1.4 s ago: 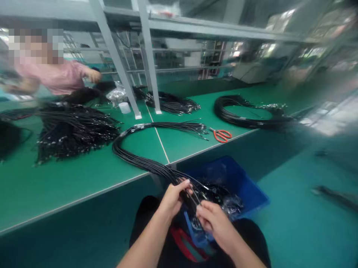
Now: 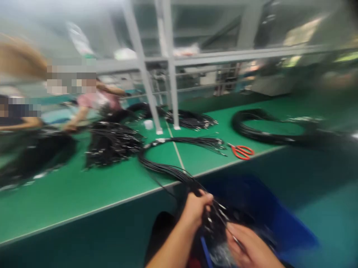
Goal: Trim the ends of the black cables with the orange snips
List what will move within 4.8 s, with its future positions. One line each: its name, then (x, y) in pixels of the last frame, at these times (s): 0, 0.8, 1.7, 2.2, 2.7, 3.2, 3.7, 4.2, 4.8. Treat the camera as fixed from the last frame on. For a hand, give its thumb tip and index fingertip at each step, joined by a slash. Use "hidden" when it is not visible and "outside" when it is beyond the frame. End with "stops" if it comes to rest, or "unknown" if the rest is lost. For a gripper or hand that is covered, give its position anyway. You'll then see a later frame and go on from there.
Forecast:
bundle of black cables with white labels: (144, 162) (147, 160) (146, 162) (148, 162) (146, 160) (147, 160) (147, 160) (147, 161) (151, 163)
left hand: (214, 194)/(211, 200) (211, 191)/(213, 194) (217, 211)/(215, 215) (219, 210)/(219, 213) (217, 203)/(215, 207) (217, 198)/(214, 206) (215, 194)/(217, 195) (216, 193)/(217, 194) (216, 215)/(213, 215)
right hand: (230, 226)/(235, 245) (232, 228)/(230, 242) (217, 219)/(221, 237) (224, 224)/(230, 240) (236, 230)/(239, 249) (238, 225)/(241, 247) (240, 233)/(248, 254) (248, 242)/(256, 267) (246, 240)/(242, 248)

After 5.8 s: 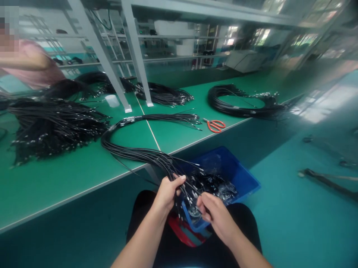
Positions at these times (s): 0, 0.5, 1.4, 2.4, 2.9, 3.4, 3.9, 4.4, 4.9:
bundle of black cables with white labels: (109, 147) (108, 146) (108, 148) (108, 146) (108, 147) (110, 145) (110, 147) (116, 143) (114, 144)
left hand: (187, 177)/(180, 184) (187, 174)/(181, 183) (184, 172)/(185, 174) (186, 172)/(188, 173) (186, 165)/(186, 164) (187, 165)/(188, 164) (185, 159)/(188, 162) (187, 154)/(188, 160) (186, 153)/(187, 158)
right hand: (201, 195)/(201, 208) (199, 203)/(204, 215) (205, 208)/(210, 220) (194, 195)/(196, 203) (205, 210)/(209, 222) (191, 190)/(193, 206) (200, 194)/(195, 208) (207, 196)/(207, 207) (209, 203)/(210, 216)

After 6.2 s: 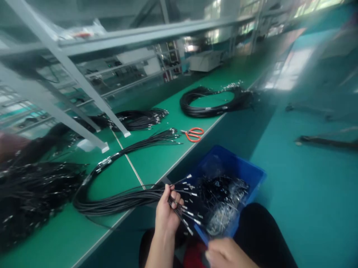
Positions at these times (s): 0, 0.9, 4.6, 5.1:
bundle of black cables with white labels: (82, 205) (86, 203) (26, 235) (58, 242)
left hand: (169, 185)/(174, 190) (119, 239)/(111, 214) (96, 162)/(92, 157) (122, 241)/(111, 215)
right hand: (205, 248)/(217, 267) (223, 166)/(222, 166) (128, 193)/(126, 196) unknown

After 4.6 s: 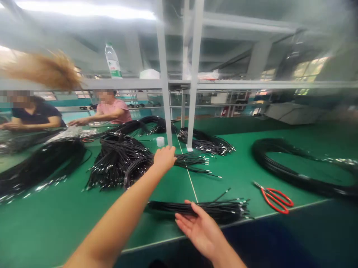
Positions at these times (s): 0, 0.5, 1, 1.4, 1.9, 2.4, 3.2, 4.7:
bundle of black cables with white labels: (131, 181) (135, 199) (138, 197) (138, 194) (139, 196) stops
left hand: (176, 157)/(174, 151) (169, 245)/(169, 211) (199, 235)/(200, 226) (206, 255)/(206, 247) (208, 241)/(207, 235) outside outside outside

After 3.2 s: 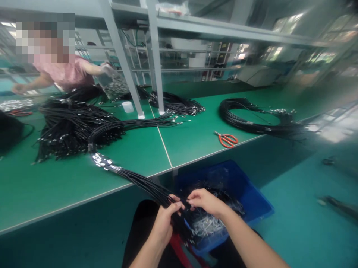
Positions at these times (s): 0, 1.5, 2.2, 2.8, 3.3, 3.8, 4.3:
left hand: (181, 202)/(181, 200) (183, 193)/(183, 196) (185, 203)/(184, 199) (189, 201)/(188, 205) (186, 195)/(183, 200) (186, 194)/(185, 196) (187, 194)/(186, 199)
right hand: (186, 198)/(184, 196) (194, 209)/(198, 215) (194, 218)/(200, 230) (200, 218)/(205, 230) (216, 223)/(223, 241) (207, 224)/(211, 240) (200, 215)/(202, 224)

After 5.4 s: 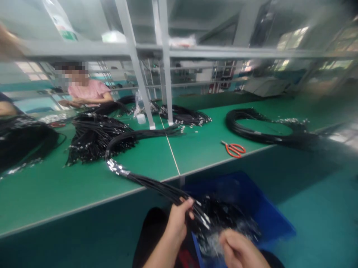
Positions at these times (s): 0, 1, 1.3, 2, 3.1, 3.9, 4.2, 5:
left hand: (194, 199)/(190, 206) (200, 225)/(197, 230) (200, 224)/(196, 230) (197, 210)/(194, 218) (199, 204)/(195, 212) (194, 217)/(194, 217) (196, 223)/(195, 224) (202, 222)/(202, 223)
right hand: (219, 227)/(214, 226) (205, 232)/(209, 249) (202, 236)/(206, 250) unknown

